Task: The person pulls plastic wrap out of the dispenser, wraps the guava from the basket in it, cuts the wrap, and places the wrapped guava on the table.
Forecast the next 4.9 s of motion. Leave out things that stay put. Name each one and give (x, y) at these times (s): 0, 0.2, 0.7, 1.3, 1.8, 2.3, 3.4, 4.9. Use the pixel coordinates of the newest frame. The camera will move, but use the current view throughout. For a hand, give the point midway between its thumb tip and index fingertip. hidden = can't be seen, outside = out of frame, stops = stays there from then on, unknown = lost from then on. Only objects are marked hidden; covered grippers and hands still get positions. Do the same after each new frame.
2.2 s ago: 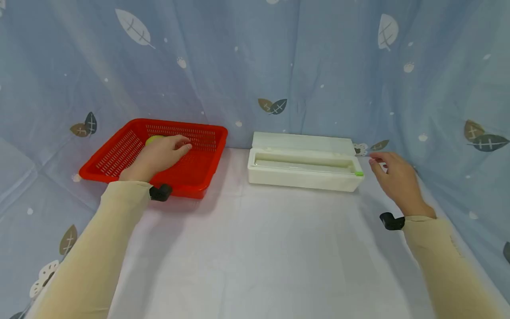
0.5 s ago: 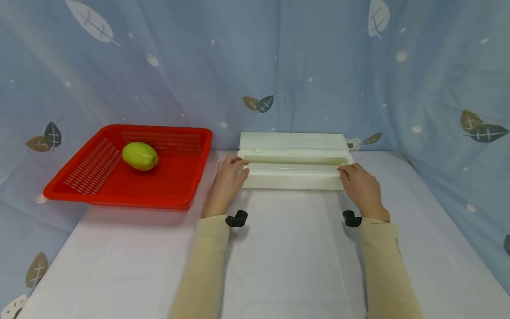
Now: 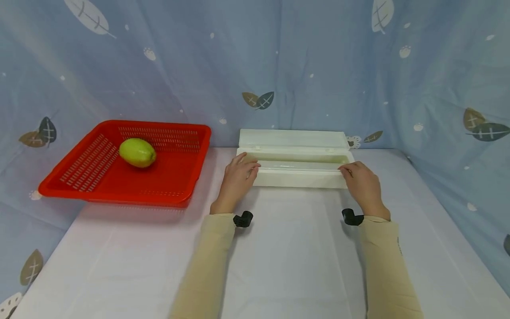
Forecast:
clear plastic wrap: (296, 166) (297, 165) (297, 166) (298, 165) (300, 163) (302, 161) (305, 159) (298, 180)
left hand: (256, 167) (257, 167) (257, 165) (257, 163) (257, 159) (257, 158) (258, 157) (243, 195)
right hand: (341, 170) (341, 169) (343, 168) (347, 164) (351, 159) (352, 159) (359, 157) (354, 191)

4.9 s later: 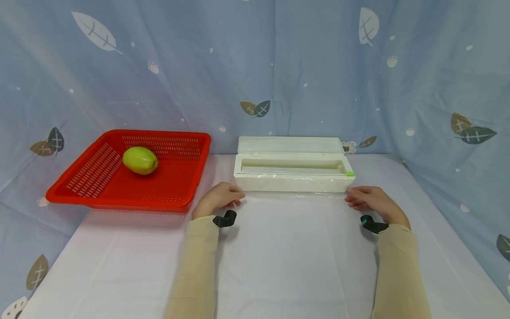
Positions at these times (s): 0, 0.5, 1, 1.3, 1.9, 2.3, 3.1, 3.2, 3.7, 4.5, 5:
clear plastic wrap: (295, 183) (295, 183) (296, 184) (297, 184) (299, 176) (301, 171) (302, 166) (302, 166) (303, 163) (305, 161) (307, 160)
left hand: (242, 199) (253, 195) (253, 194) (251, 190) (253, 175) (252, 167) (252, 161) (252, 161) (251, 159) (250, 157) (248, 155)
right hand: (349, 194) (344, 192) (343, 197) (347, 193) (352, 180) (357, 171) (364, 168) (364, 167) (368, 166) (374, 161) (378, 160)

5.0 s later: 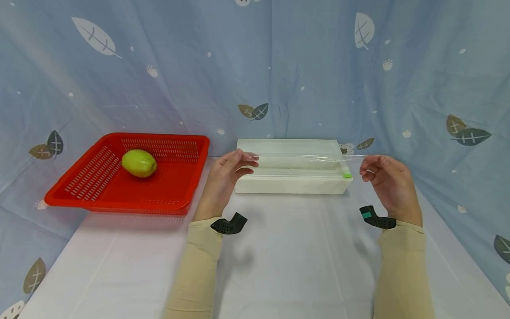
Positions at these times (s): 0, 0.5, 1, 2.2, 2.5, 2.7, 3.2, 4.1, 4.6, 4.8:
clear plastic wrap: (304, 161) (304, 161) (305, 161) (304, 164) (305, 164) (305, 165) (306, 166) (303, 176) (290, 195) (285, 206)
left hand: (245, 157) (244, 157) (244, 157) (242, 156) (242, 156) (241, 157) (239, 157) (232, 168) (223, 186) (219, 194)
right hand: (374, 162) (377, 161) (381, 160) (385, 161) (385, 162) (386, 162) (394, 162) (386, 175) (352, 209) (328, 236)

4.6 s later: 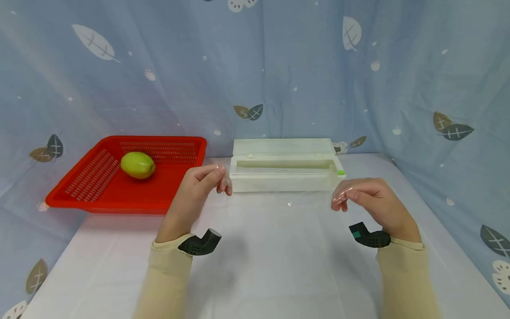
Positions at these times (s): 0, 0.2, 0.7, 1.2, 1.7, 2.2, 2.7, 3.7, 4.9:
clear plastic wrap: (283, 189) (278, 199) (279, 216) (289, 229) (292, 229) (290, 229) (288, 228) (287, 227) (284, 228)
left hand: (220, 181) (215, 189) (215, 228) (230, 272) (234, 280) (234, 275) (230, 270) (223, 272) (217, 214)
right hand: (342, 200) (320, 227) (331, 265) (357, 285) (361, 290) (354, 286) (352, 285) stops

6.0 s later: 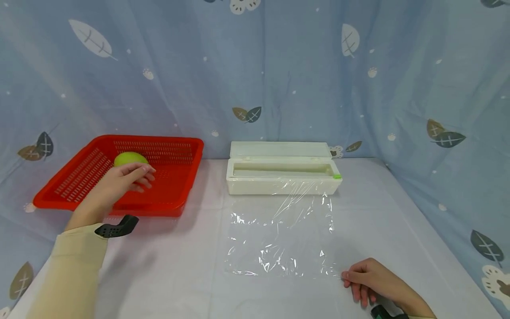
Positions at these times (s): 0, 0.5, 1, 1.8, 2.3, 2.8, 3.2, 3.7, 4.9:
green guava: (131, 163) (131, 163) (133, 166) (132, 167) (133, 168) (144, 172) (155, 175) (159, 176) (166, 159)
left hand: (147, 171) (136, 157) (131, 157) (130, 162) (135, 165) (145, 169) (156, 173) (162, 171) (160, 152)

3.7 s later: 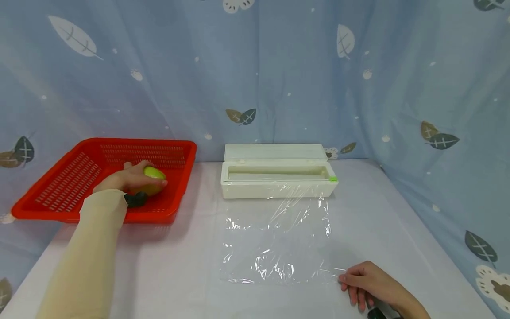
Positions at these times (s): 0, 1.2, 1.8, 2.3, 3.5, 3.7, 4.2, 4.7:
green guava: (151, 181) (157, 165) (164, 162) (194, 162) (275, 231) (277, 228) (283, 232) (288, 219)
left hand: (154, 175) (151, 156) (158, 152) (193, 154) (285, 233) (286, 232) (282, 235) (287, 219)

